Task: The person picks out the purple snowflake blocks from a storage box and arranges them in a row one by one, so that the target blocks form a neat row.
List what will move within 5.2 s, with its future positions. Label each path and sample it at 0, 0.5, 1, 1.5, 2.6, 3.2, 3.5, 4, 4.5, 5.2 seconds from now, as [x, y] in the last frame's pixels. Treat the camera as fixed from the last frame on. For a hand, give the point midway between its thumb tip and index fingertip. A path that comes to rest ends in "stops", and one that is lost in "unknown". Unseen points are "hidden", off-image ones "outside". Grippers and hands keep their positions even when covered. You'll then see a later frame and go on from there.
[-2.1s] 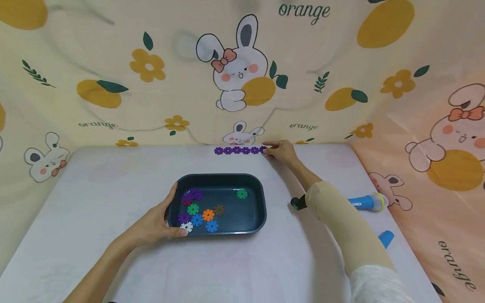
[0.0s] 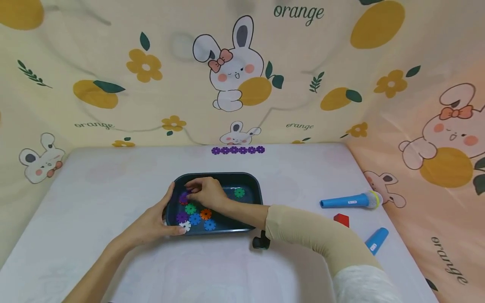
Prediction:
purple snowflake block: [183, 199] [185, 198] [184, 197] [194, 185] [250, 147] [269, 147] stops
right hand: [191, 192] [189, 196] [189, 197] [198, 182] [255, 147] [275, 146] [276, 148] [274, 145] [251, 149] [216, 170]

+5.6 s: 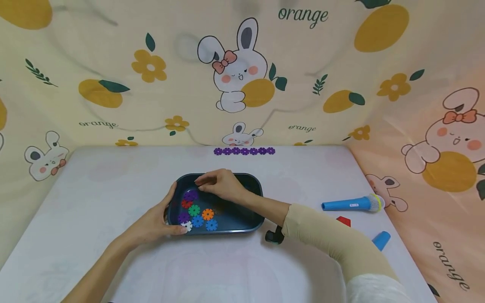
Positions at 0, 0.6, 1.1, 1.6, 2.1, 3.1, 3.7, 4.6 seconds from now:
purple snowflake block: [189, 196] [188, 196] [187, 198] [190, 194] [209, 171] [261, 145] [280, 148] [279, 150]
right hand: [203, 185] [192, 193] [191, 199] [194, 193] [214, 170] [267, 143] [286, 147] [286, 149]

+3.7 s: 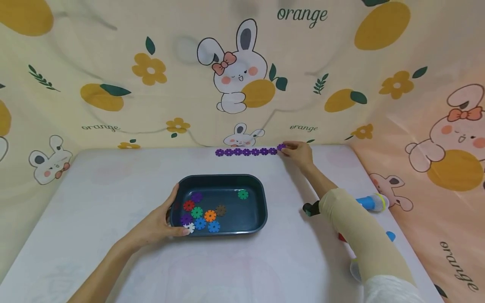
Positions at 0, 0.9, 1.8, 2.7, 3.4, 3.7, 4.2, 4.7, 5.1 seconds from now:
purple snowflake block: [197, 197] [197, 197] [197, 197] [197, 197] [197, 197] [197, 197] [197, 199] [203, 190] [221, 177]
right hand: [287, 147] [288, 149] [254, 155] [211, 186] [202, 194] [202, 196] [200, 199] [207, 189] [226, 176]

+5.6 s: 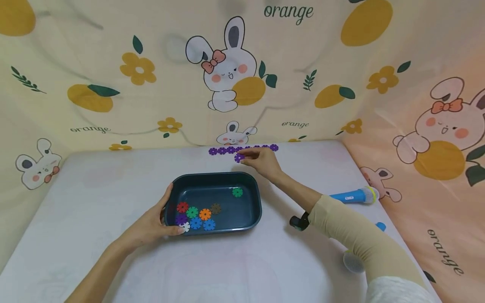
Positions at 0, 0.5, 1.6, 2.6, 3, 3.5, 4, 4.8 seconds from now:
purple snowflake block: [239, 157] [262, 146] [283, 146] stops
right hand: [245, 158] [267, 146] [288, 146] [268, 147] [246, 158] [216, 182] [196, 202] [185, 219]

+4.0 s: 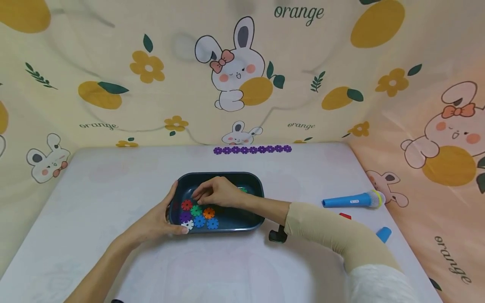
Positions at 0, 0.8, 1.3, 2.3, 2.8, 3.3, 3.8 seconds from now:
purple snowflake block: [185, 217] [184, 217] [185, 217] [229, 168] [263, 146] [287, 141] [296, 145]
right hand: [201, 200] [189, 217] [190, 218] [234, 168] [268, 146] [293, 140] [302, 144]

